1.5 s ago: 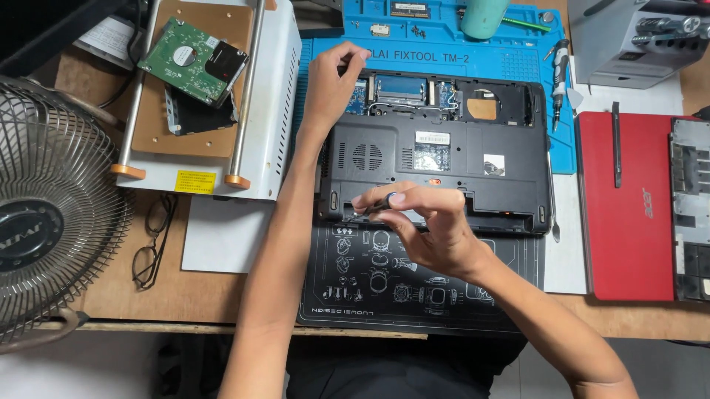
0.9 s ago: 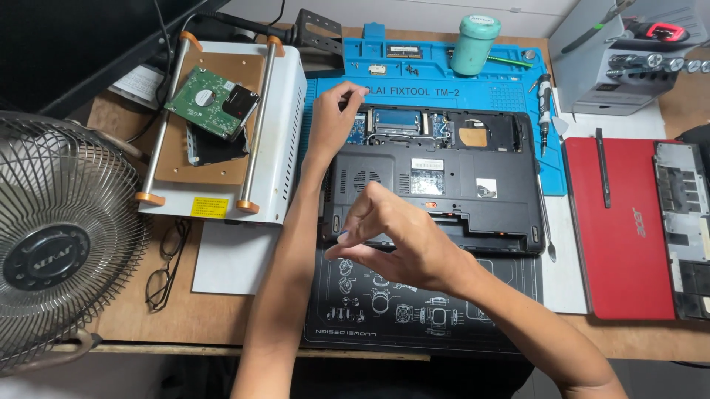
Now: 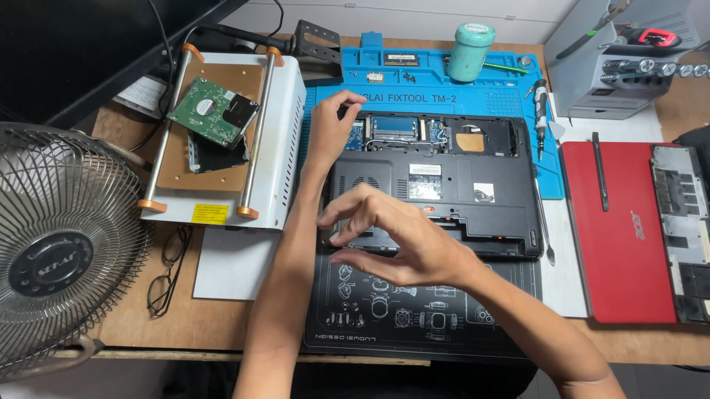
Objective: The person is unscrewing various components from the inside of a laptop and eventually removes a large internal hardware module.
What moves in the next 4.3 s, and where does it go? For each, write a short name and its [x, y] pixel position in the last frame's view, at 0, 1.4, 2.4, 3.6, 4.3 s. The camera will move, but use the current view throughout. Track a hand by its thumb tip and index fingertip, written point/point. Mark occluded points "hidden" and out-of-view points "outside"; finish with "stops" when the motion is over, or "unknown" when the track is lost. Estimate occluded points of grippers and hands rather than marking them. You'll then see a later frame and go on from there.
black screwdriver with blue cap: [332, 238] [326, 236] [429, 143] [455, 215] [459, 234]
left hand: [356, 103]/[368, 100] [361, 163]/[368, 154] [372, 184]/[376, 170] [372, 180]/[373, 184] [374, 176]/[378, 179]
right hand: [335, 255]/[334, 241] [335, 252]/[327, 240] [447, 138]/[488, 119] [463, 219]/[496, 208] [460, 237]/[486, 225]

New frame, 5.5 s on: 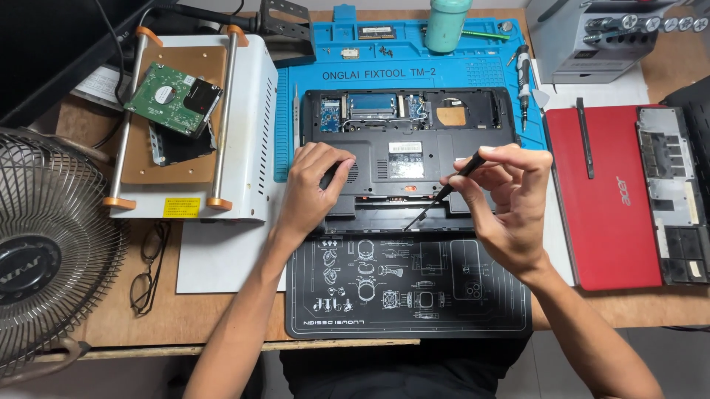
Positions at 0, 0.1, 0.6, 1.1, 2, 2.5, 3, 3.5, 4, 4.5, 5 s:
black screwdriver with blue cap: [446, 191] [446, 196] [427, 227] [434, 224] [441, 220] [446, 216] [502, 186] [504, 187] [557, 205] [581, 230] [578, 228]
left hand: [350, 161]/[355, 163] [351, 160]/[356, 162] [349, 157]/[354, 159] [349, 158]/[355, 160] [397, 204]/[409, 202] [401, 210]/[405, 208] [399, 208]/[408, 195] [400, 206]/[405, 200] [411, 209]/[414, 201] [458, 178]/[455, 185] [461, 175]/[459, 178]
right hand: [457, 177]/[488, 147] [450, 190]/[486, 159] [433, 230]/[440, 223] [439, 230]/[467, 214] [451, 228]/[473, 214] [452, 221]/[486, 206] [536, 179]/[597, 177] [536, 181]/[599, 182] [585, 202]/[646, 213] [589, 234]/[649, 240] [581, 232]/[641, 236]

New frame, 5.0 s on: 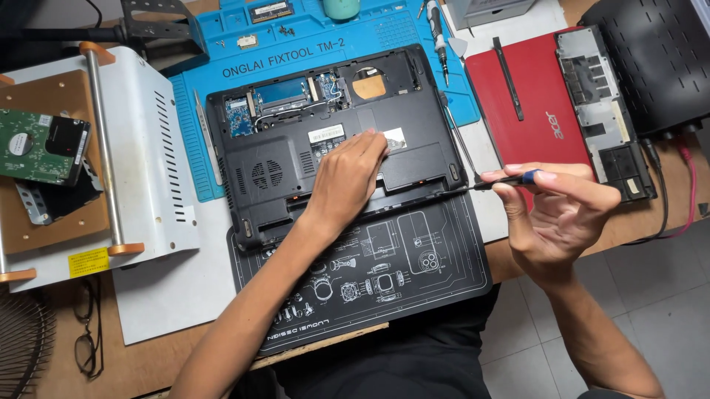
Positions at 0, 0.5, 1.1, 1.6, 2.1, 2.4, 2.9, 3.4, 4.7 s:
black screwdriver with blue cap: [493, 184] [484, 185] [474, 185] [476, 179] [479, 176] [473, 177] [511, 155] [512, 153] [346, 240]
left hand: [383, 150]/[382, 153] [383, 151]/[383, 151] [379, 152]/[379, 156] [381, 150]/[379, 155] [382, 151]/[380, 155] [386, 155]/[386, 155] [416, 178]/[415, 178] [413, 171]/[413, 173] [250, 121]/[256, 123]
right hand: [500, 186]/[548, 181] [501, 191]/[527, 176] [488, 193]/[531, 173] [507, 178]/[533, 167] [507, 173]/[536, 157] [486, 183]/[523, 155] [536, 146]/[607, 133] [543, 141]/[618, 134] [319, 262]/[298, 260]

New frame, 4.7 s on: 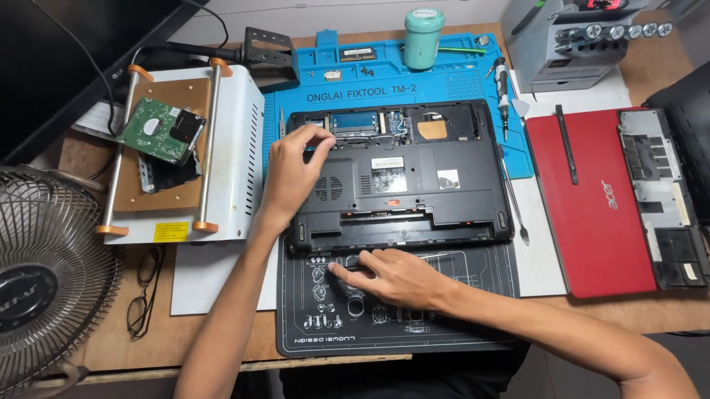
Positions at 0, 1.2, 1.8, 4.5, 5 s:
left hand: [332, 139]/[337, 142] [353, 117]/[356, 119] [359, 80]/[359, 83] unknown

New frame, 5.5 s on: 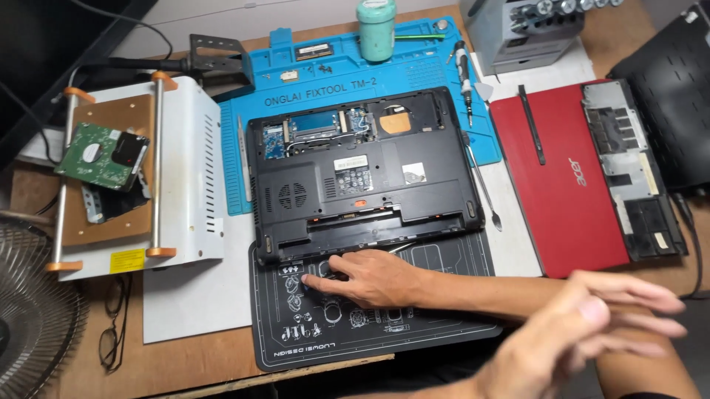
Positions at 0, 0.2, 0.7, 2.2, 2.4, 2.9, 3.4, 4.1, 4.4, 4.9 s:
black screwdriver with blue cap: [369, 260] [373, 259] hidden [480, 75] [474, 89] [485, 166] [485, 161] [487, 163] [482, 161] [470, 163]
black upside-down laptop: [361, 175] [361, 175] [361, 175] [361, 175] [361, 175] [355, 173] [350, 172] stops
metal spudger: [483, 186] [483, 186] [483, 186] hidden [474, 137] [464, 103] stops
left hand: [591, 292]/[625, 280] [561, 267]/[573, 243] [477, 266]/[497, 252] [277, 209]/[265, 182] [279, 211]/[266, 183] [276, 247]/[269, 190] [270, 240]/[257, 189] [266, 242]/[257, 195] [290, 241]/[276, 198] [388, 288]/[409, 267]
right hand: [341, 283]/[308, 279] [339, 283]/[305, 278] [345, 269]/[314, 266] [482, 93]/[487, 92] [476, 103]/[481, 101] [456, 170]/[466, 173] [459, 168]/[462, 164] [467, 175]/[462, 168] [462, 177]/[466, 152] [456, 178]/[460, 150]

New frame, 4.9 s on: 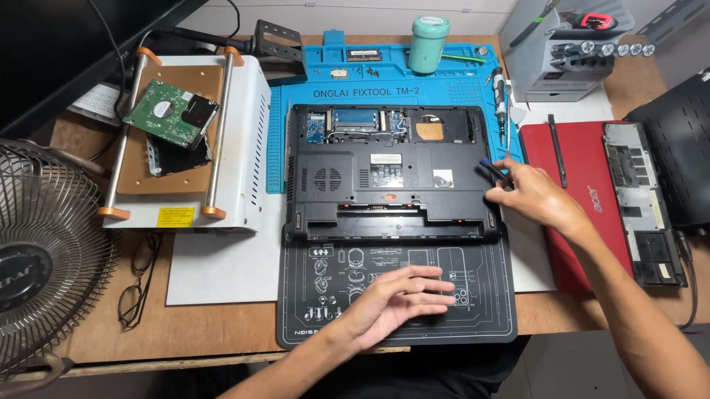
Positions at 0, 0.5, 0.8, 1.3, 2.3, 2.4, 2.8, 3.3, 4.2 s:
black screwdriver with blue cap: [503, 181] [501, 181] [506, 179] [533, 198] [552, 202] [555, 203] [578, 204] [581, 202] [649, 211]
silver optical drive: hidden [489, 171] [491, 176] [494, 178] [510, 173] [514, 174] [524, 172] [531, 170] [584, 166]
left hand: [424, 284]/[440, 268] [432, 260]/[432, 238] [430, 256]/[433, 237] [430, 243]/[424, 254] [432, 231]/[444, 236] [431, 231]/[445, 238] [431, 232]/[437, 239] [431, 232]/[442, 236] [428, 234]/[437, 245]
right hand: [489, 193]/[492, 168] [490, 192]/[491, 162] [493, 192]/[494, 158] [494, 185]/[491, 175] [515, 179]/[520, 170] [522, 179]/[528, 170] [547, 178]/[553, 167] [560, 172]/[562, 162] [638, 171]/[638, 165]

